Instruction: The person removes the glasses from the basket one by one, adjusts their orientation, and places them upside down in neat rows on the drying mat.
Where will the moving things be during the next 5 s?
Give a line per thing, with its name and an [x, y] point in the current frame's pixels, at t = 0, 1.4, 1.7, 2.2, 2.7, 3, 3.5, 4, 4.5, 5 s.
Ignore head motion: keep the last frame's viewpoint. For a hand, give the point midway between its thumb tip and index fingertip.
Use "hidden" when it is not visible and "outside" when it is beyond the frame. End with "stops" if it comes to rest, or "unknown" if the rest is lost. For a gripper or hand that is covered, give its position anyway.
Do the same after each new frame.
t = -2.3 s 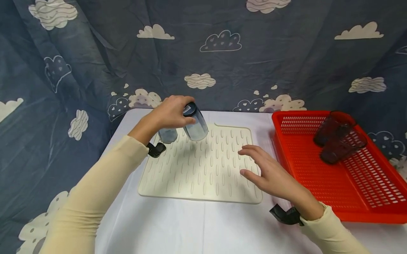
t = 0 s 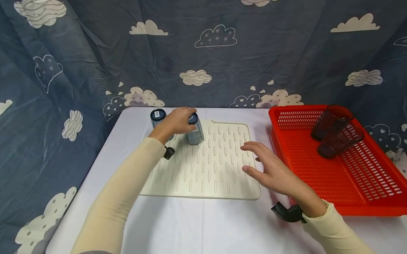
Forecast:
left hand: [203, 119] [204, 118] [204, 119] [204, 117] [201, 115] [198, 130] [191, 161] [190, 167] [190, 167] [186, 163]
right hand: [246, 160] [246, 160] [245, 160] [247, 161] [250, 161] [257, 160] [271, 157] [289, 151] [319, 131] [332, 116]

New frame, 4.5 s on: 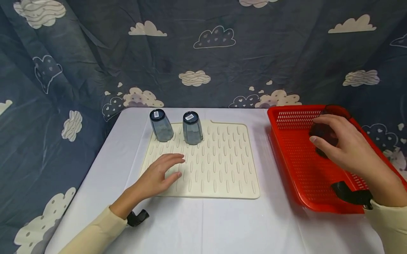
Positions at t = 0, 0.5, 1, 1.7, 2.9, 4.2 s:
smoky blue drinking glass: [338, 140] [338, 140] [332, 144] [335, 142] [333, 143] [324, 142]
left hand: [189, 167] [186, 163] [182, 162] [184, 164] [184, 162] [180, 162]
right hand: [316, 131] [329, 116] [331, 123] [338, 127] [336, 134] [329, 135]

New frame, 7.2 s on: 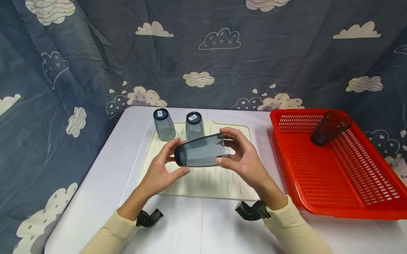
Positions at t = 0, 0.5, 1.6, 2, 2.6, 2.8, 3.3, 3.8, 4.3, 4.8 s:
smoky blue drinking glass: [203, 152] [202, 157] [207, 154] [207, 151] [199, 141] [202, 127] [224, 110] [236, 123] [230, 126] [228, 128]
left hand: [191, 154] [195, 160] [199, 150] [200, 144] [197, 131] [208, 117] [230, 98] [244, 111] [240, 113] [240, 115]
right hand: [224, 145] [222, 151] [228, 153] [231, 149] [249, 157] [253, 157] [256, 157] stops

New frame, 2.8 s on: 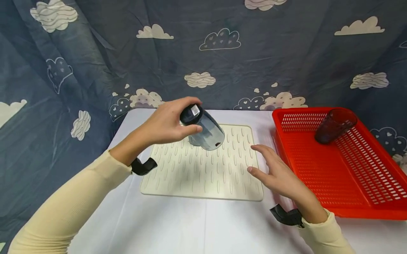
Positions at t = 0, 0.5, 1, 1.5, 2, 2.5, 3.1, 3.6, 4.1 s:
smoky blue drinking glass: [203, 128] [225, 110] [237, 123] [232, 126] stops
left hand: [208, 118] [230, 98] [245, 111] [241, 113] [241, 115] stops
right hand: [254, 158] [258, 157] [256, 159] [258, 160] [259, 160] [258, 161] [258, 165] stops

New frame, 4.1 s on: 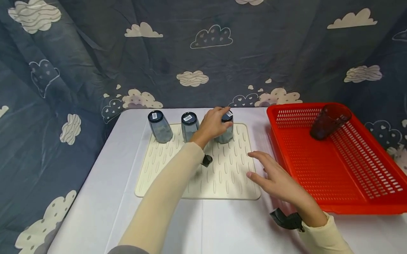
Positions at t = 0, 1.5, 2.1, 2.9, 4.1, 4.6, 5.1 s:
left hand: [237, 115] [236, 117] [197, 156] [178, 171] [172, 170] [174, 171] [175, 174]
right hand: [252, 164] [257, 163] [295, 148] [327, 121] [338, 115] stops

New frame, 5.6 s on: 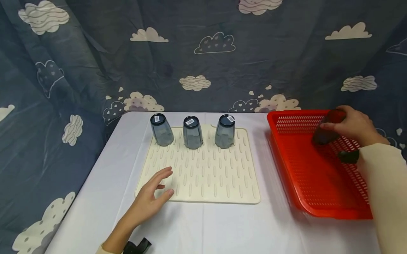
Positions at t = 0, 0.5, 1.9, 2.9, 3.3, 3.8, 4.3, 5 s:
smoky blue drinking glass: [330, 127] [335, 122] [313, 127] [251, 143] [229, 149] [193, 169] [189, 169] [189, 148]
left hand: [180, 179] [178, 176] [174, 177] [178, 174] [179, 175] [184, 175] [182, 174] [190, 141]
right hand: [336, 116] [344, 113] [324, 117] [265, 135] [241, 142] [211, 160] [206, 159] [221, 158]

